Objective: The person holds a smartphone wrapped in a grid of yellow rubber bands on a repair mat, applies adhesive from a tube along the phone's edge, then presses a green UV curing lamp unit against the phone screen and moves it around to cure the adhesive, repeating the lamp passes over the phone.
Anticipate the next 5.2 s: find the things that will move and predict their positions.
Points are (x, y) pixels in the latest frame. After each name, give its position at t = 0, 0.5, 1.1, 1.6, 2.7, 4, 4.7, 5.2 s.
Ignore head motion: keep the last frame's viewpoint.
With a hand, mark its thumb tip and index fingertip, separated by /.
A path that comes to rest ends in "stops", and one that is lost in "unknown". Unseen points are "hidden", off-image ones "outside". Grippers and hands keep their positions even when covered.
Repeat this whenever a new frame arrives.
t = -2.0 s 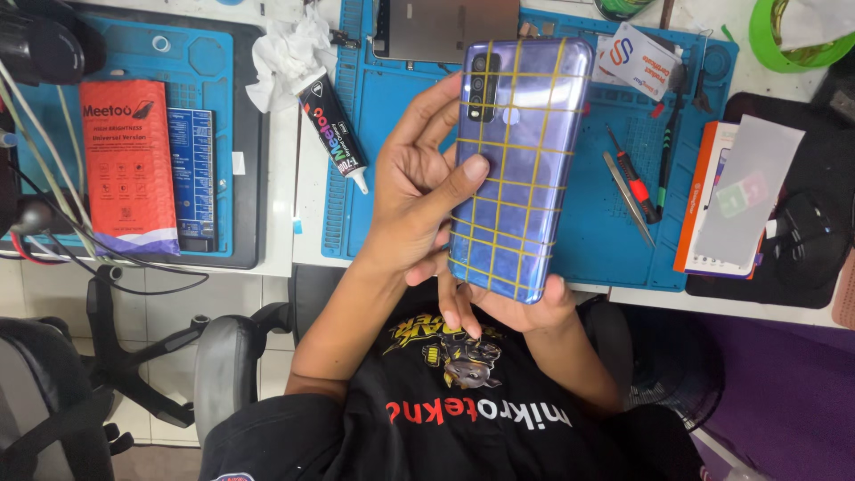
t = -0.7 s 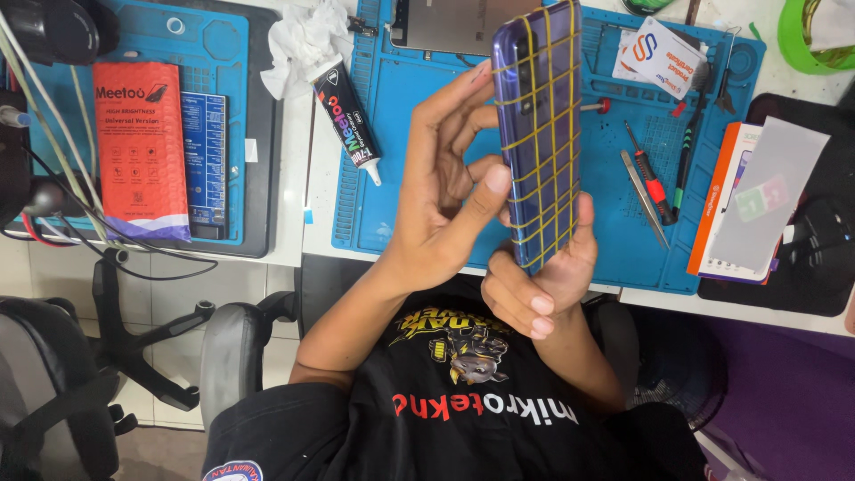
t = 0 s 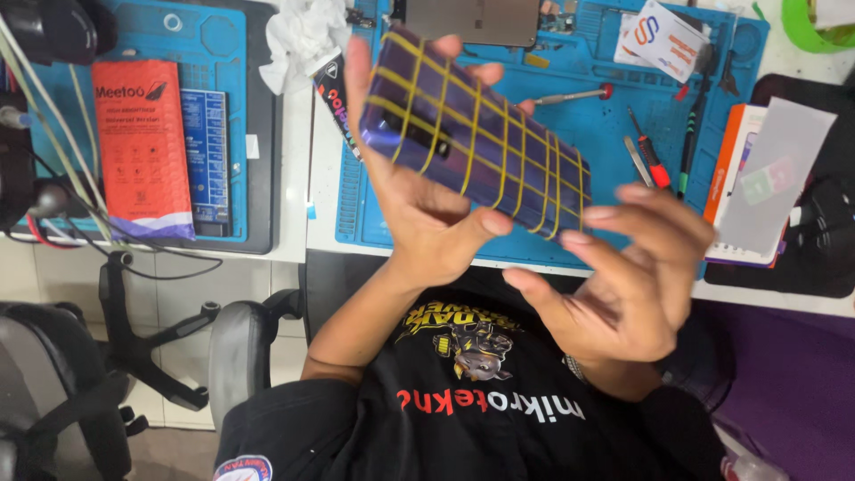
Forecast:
blue smartphone wrapped in yellow rubber bands: (474, 138) (473, 162) (469, 171) (472, 172) (468, 181) (463, 184) (468, 168) (497, 152)
left hand: (505, 225)/(356, 51) (509, 259)/(351, 85) (498, 266)/(350, 94) (505, 264)/(369, 96) (493, 266)/(358, 110) (466, 274)/(341, 107) (441, 220)/(408, 71) (443, 170)/(484, 58)
right hand: (503, 255)/(569, 221) (518, 243)/(536, 238) (510, 247)/(536, 230) (514, 250)/(518, 245) (530, 270)/(530, 272) (525, 272)/(559, 264) (535, 237)/(568, 240) (525, 271)/(543, 277)

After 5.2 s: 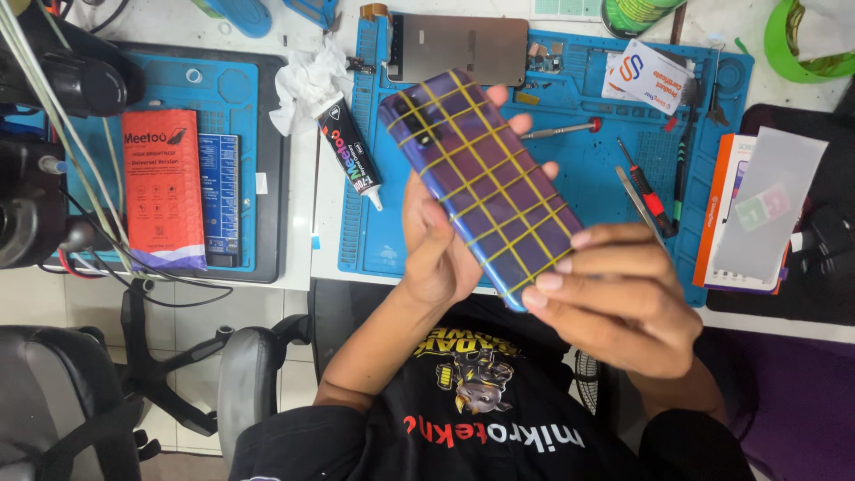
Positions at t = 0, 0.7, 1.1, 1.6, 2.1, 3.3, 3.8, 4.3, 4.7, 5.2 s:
blue smartphone wrapped in yellow rubber bands: (484, 187) (535, 139) (529, 149) (449, 180) (448, 202) (529, 132) (573, 119) (576, 121) (578, 133) (597, 135)
left hand: (431, 206)/(470, 102) (453, 120)/(566, 64) (438, 142)/(562, 88) (473, 294)/(405, 95) (485, 314)/(364, 140) (438, 155)/(555, 43) (483, 152)/(523, 131) (501, 204)/(509, 165) (505, 236)/(521, 188) (519, 244)/(527, 198)
right hand: (515, 299)/(530, 305) (523, 273)/(528, 278) (532, 275)/(550, 288) (531, 307)/(554, 300) (533, 310)/(547, 309) (590, 232)/(650, 165) (598, 206)/(613, 176) (609, 195)/(620, 163) (612, 196)/(609, 162) (617, 201)/(621, 170)

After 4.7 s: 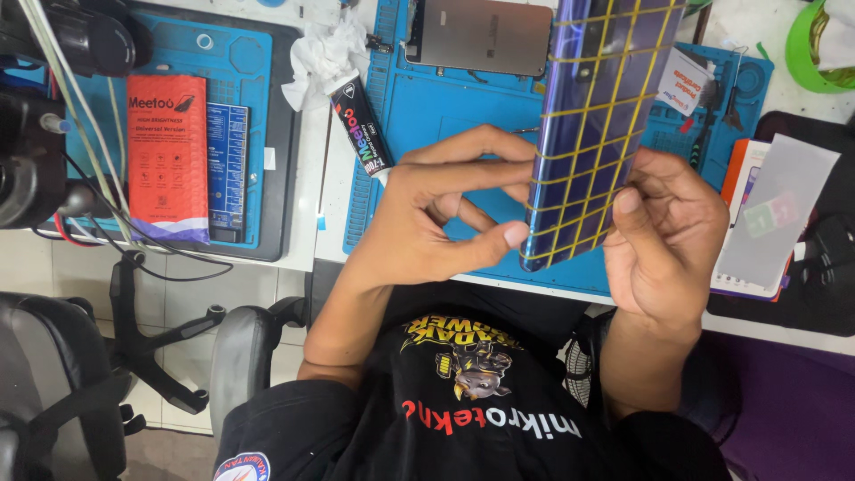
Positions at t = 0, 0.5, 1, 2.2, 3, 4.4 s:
blue smartphone wrapped in yellow rubber bands: (597, 127) (616, 131) (581, 154) (565, 168) (535, 192) (486, 178)
left hand: (518, 227)/(537, 179) (533, 236)/(544, 190) (555, 241)/(534, 218) (529, 247)/(521, 225) (534, 286)/(460, 67) (516, 266)/(430, 110)
right hand: (624, 193)/(624, 159) (628, 199)/(634, 168) (604, 211)/(596, 182) (615, 223)/(604, 192) (601, 228)/(583, 198) (520, 262)/(527, 166)

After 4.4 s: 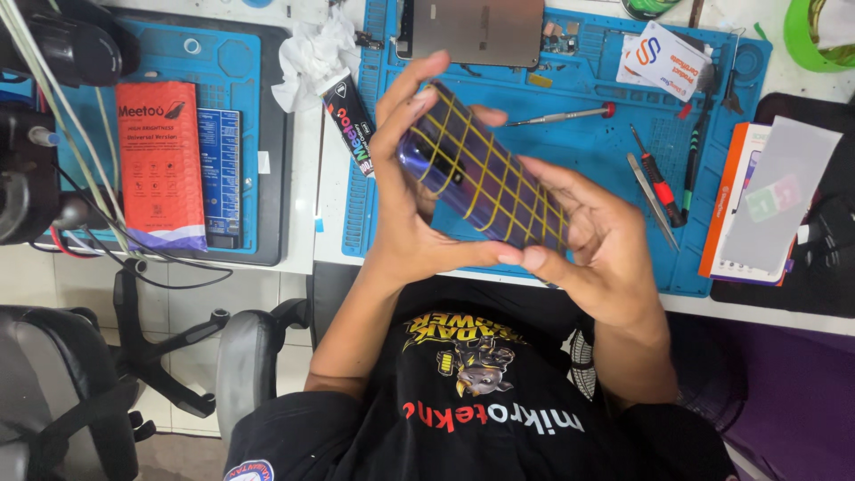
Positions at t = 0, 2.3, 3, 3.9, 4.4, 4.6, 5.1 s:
blue smartphone wrapped in yellow rubber bands: (484, 174) (470, 161) (467, 182) (474, 199) stops
white and purple adhesive tube: hidden hidden (581, 246) (539, 260) (622, 240) (624, 243) (629, 254)
small white tube cap: hidden hidden (506, 227) (469, 258) (432, 133) (421, 117) (394, 72)
left hand: (517, 262)/(423, 107) (467, 196)/(409, 91) (447, 216)/(398, 146) (464, 246)/(461, 234) (425, 121)/(410, 124) (429, 165)/(419, 105) (437, 238)/(435, 161)

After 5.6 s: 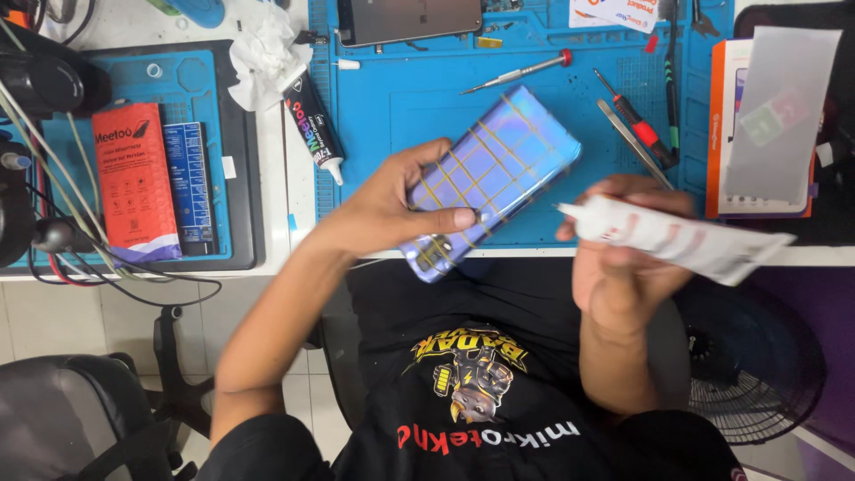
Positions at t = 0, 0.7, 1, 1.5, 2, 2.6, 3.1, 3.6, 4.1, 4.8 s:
blue smartphone wrapped in yellow rubber bands: (489, 183) (538, 256) (536, 260) (530, 255) (526, 248) (524, 257) (529, 269) stops
white and purple adhesive tube: (675, 239) (744, 297) (769, 292) (739, 293) (727, 290) (739, 300) (760, 328) (741, 340) (739, 342) (724, 330)
left hand: (470, 226)/(479, 173) (498, 286)/(555, 249) (493, 283)/(560, 237) (497, 281)/(550, 237) (502, 277)/(556, 221) (507, 296)/(555, 215) (503, 311)/(557, 239) (501, 311)/(557, 237) (503, 316)/(550, 225) (506, 312)/(548, 218)
right hand: (610, 251)/(637, 201) (719, 340)/(729, 255) (741, 338)/(744, 251) (696, 325)/(712, 252) (703, 326)/(716, 258) (691, 326)/(718, 265) (732, 343)/(745, 294) (688, 363)/(720, 304) (687, 371)/(709, 307) (683, 364)/(709, 293)

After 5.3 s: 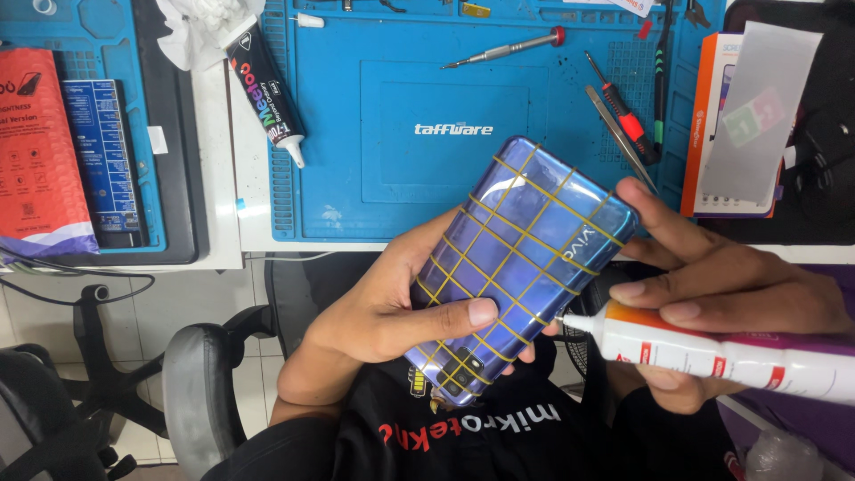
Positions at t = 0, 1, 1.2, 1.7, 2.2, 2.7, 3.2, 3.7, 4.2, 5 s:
blue smartphone wrapped in yellow rubber bands: (520, 269) (516, 270) (516, 270) (515, 271) (477, 260) (366, 217) (445, 258) (467, 268) (474, 268) (485, 273)
white and purple adhesive tube: (728, 354) (736, 340) (736, 340) (735, 339) (755, 297) (480, 140) (377, 136) stops
left hand: (491, 312)/(530, 207) (488, 313)/(531, 210) (488, 314)/(532, 210) (487, 313)/(530, 211) (443, 294)/(480, 201) (356, 247)/(378, 166) (420, 288)/(466, 198) (438, 305)/(480, 195) (446, 309)/(485, 198) (461, 312)/(496, 199)
right hand: (646, 365)/(683, 313) (662, 333)/(705, 278) (674, 333)/(708, 278) (662, 330)/(704, 273) (692, 302)/(719, 225) (484, 179)/(496, 126) (529, 333)/(540, 265) (522, 359)/(513, 293) (537, 356)/(526, 281) (563, 393)/(545, 283)

